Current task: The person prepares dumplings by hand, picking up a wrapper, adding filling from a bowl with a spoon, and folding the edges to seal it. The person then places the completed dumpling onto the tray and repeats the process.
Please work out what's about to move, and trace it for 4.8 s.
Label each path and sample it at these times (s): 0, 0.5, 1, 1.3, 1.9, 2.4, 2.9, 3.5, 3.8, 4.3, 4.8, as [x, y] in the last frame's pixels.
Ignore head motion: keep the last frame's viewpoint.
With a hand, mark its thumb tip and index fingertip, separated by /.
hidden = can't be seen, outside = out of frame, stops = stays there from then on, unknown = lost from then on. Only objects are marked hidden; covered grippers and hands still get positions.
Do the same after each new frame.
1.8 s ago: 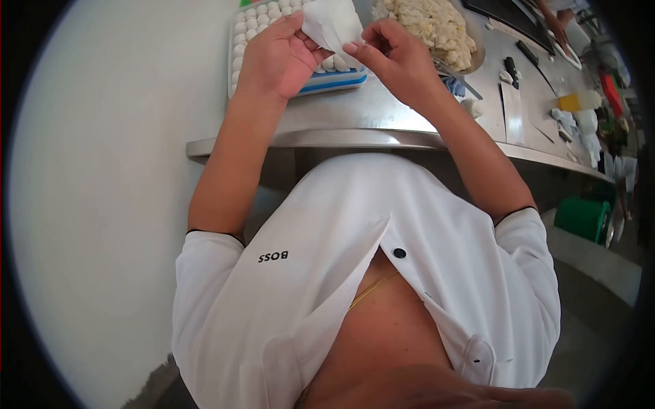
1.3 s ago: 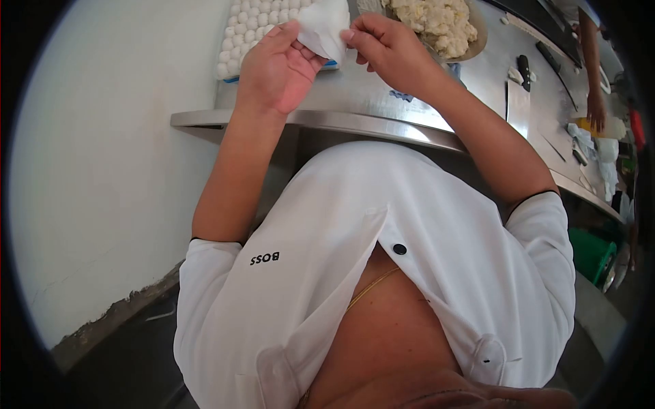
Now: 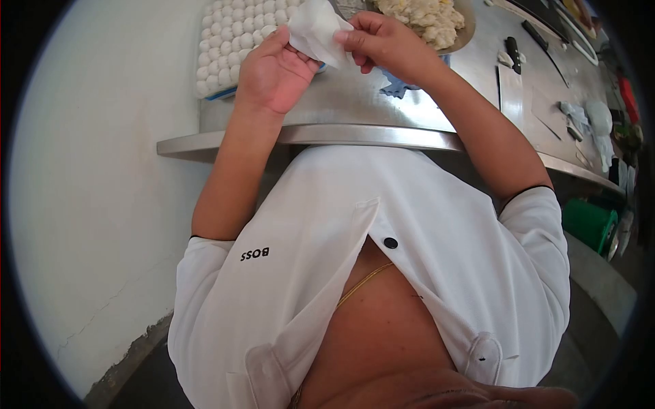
round white dumpling wrapper (stack): [317, 31] [315, 40] [195, 78] [219, 66] [271, 40] [286, 45] [205, 81] [228, 65] [271, 50] [316, 47] [319, 54]
round white dumpling wrapper: hidden [357, 42] outside hidden hidden hidden [270, 7] stops
round white dumpling wrapper: hidden hidden hidden hidden hidden [314, 34] outside [296, 19] stops
left hand: [282, 22]/[308, 12] [275, 28]/[301, 20] [171, 80]/[186, 65] [189, 66]/[202, 53] [254, 48]/[259, 39] [263, 48]/[271, 34] [188, 88]/[195, 74] [212, 64]/[221, 53] [259, 54]/[266, 43] [303, 50]/[310, 39] [296, 49]/[308, 38]
right hand: [339, 35]/[346, 44] [356, 24]/[355, 27] outside [273, 32]/[278, 22] [288, 50]/[302, 46] [307, 35]/[307, 38] outside [251, 52]/[265, 46] [282, 62]/[301, 54] [333, 61]/[338, 58] [342, 49]/[338, 50]

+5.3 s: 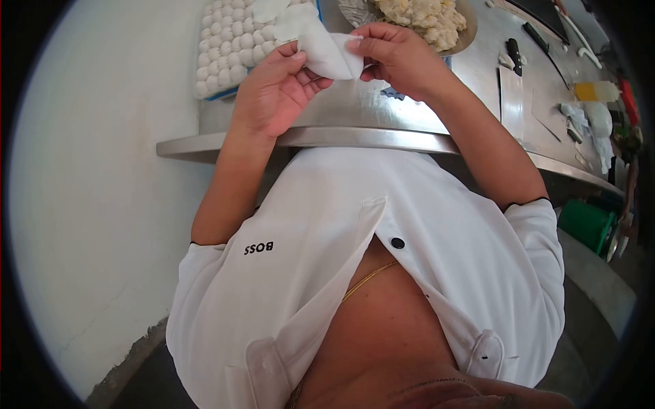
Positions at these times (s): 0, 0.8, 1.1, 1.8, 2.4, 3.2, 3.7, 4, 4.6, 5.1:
round white dumpling wrapper (stack): [321, 51] [250, 39] stops
round white dumpling wrapper: [349, 55] [384, 26] [375, 31] [340, 86] [329, 48] [353, 50] [353, 35] [346, 30] [348, 28] [352, 27]
flat metal filling spatula: hidden hidden hidden [421, 25] [406, 46] [402, 47] [395, 56] [385, 55] [385, 42] hidden
left hand: [295, 52]/[309, 38] [230, 30]/[230, 29] [283, 15]/[289, 28] [345, 64]/[354, 59] [326, 33]/[329, 29] [351, 17]/[354, 23] [336, 6]/[343, 12] [324, 3]/[339, 7] outside/[351, 1] outside/[357, 1]
right hand: [349, 44]/[344, 49] [399, 1]/[390, 1] [370, 22]/[363, 22] [450, 63]/[438, 50] [451, 61]/[444, 54] [442, 62]/[431, 54] [438, 91]/[426, 74] [437, 91]/[426, 72] [398, 53]/[403, 37] [372, 36]/[377, 31]

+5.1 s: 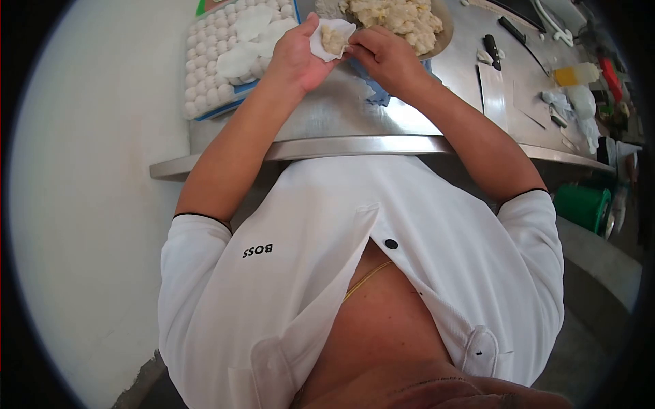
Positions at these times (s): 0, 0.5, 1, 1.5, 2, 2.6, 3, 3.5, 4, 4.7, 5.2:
round white dumpling wrapper: [333, 40] [343, 36] [343, 36] [344, 43] [346, 47] [349, 47] [350, 45] [350, 45] [352, 44] [355, 51] [357, 51]
left hand: [313, 12]/[336, 14] [332, 17]/[351, 22] [354, 34]/[353, 29] [352, 38]/[352, 37] [354, 39]/[354, 39] [354, 39]/[355, 39] [354, 40]/[357, 36] [351, 41]/[353, 36] [349, 40]/[351, 35] [352, 43]/[353, 39] [355, 41]/[356, 38]
right hand: [352, 47]/[357, 42] [361, 39]/[361, 38] [364, 36]/[362, 36] [362, 41]/[361, 40] [361, 44]/[360, 42] stops

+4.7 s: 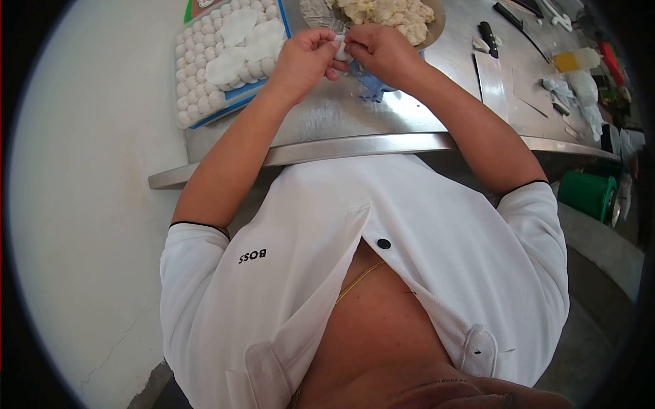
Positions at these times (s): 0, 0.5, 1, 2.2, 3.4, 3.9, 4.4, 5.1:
round white dumpling wrapper: [342, 48] [344, 48] [342, 44] [340, 45] [336, 40] [340, 38] [345, 42] [306, 67]
left hand: [338, 40]/[339, 36] [341, 38]/[342, 34] [329, 31]/[346, 39] [328, 32]/[349, 35] [326, 27]/[339, 27] [322, 22]/[341, 24] [332, 27]/[350, 36] [290, 44]/[309, 58]
right hand: [350, 44]/[351, 40] [352, 42]/[351, 38] [352, 35]/[348, 33] [348, 33]/[345, 37] [357, 29]/[357, 33] [348, 31]/[348, 36] [352, 31]/[349, 35] [311, 75]/[302, 49]

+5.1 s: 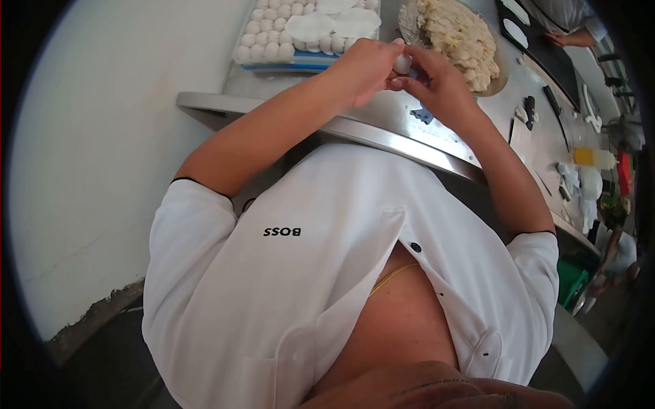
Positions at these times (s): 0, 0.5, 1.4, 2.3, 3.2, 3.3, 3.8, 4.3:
round white dumpling wrapper (stack): [309, 27] [313, 27] hidden hidden hidden [322, 6] [398, 62] [389, 69]
round white dumpling wrapper: [402, 64] [343, 43] [298, 50] [293, 50] hidden hidden hidden hidden
flat metal filling spatula: hidden hidden [459, 83] [459, 83] [459, 83] [456, 80] [444, 67] [455, 81]
left hand: [402, 39]/[407, 58] [299, 32]/[298, 19] [285, 7]/[284, 13] [275, 1]/outside [299, 5]/outside [320, 5]/[324, 2] [407, 31]/[412, 41] [403, 41]/[405, 52]
right hand: [404, 73]/[406, 48] [340, 37]/[344, 29] [298, 46]/[304, 44] [292, 49]/[302, 45] [453, 60]/[460, 60] [467, 89]/[478, 86] [475, 95]/[474, 90] [484, 90]/[483, 90]

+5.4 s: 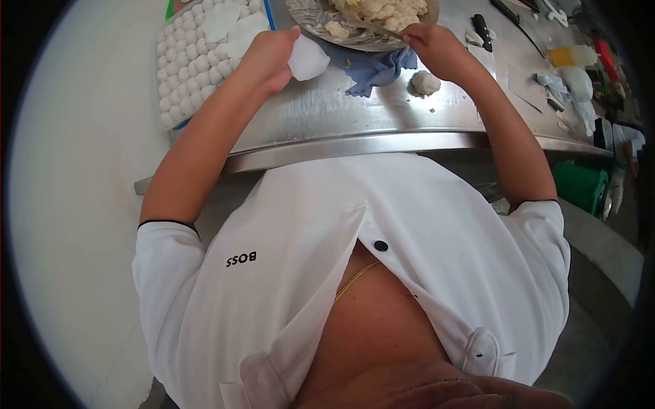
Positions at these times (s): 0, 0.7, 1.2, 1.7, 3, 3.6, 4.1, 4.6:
round white dumpling wrapper (stack): [308, 58] [311, 46] [297, 30] [290, 30] [313, 30] [297, 22] [313, 17] [314, 19]
flat metal filling spatula: [381, 31] [364, 60] [372, 37] [377, 55] [389, 40] hidden hidden hidden
left hand: [297, 26]/[305, 33] [291, 15]/[299, 20] [272, 6]/[288, 7] [267, 7]/[281, 6] [283, 3]/[316, 0] outside outside/[313, 3] [327, 17]/[326, 11]
right hand: [405, 37]/[404, 34] [409, 80]/[400, 69] [419, 71]/[411, 60] [420, 71]/[414, 66] [407, 56]/[416, 50] [319, 34]/[319, 20] [334, 20]/[332, 20] [337, 24]/[336, 23]

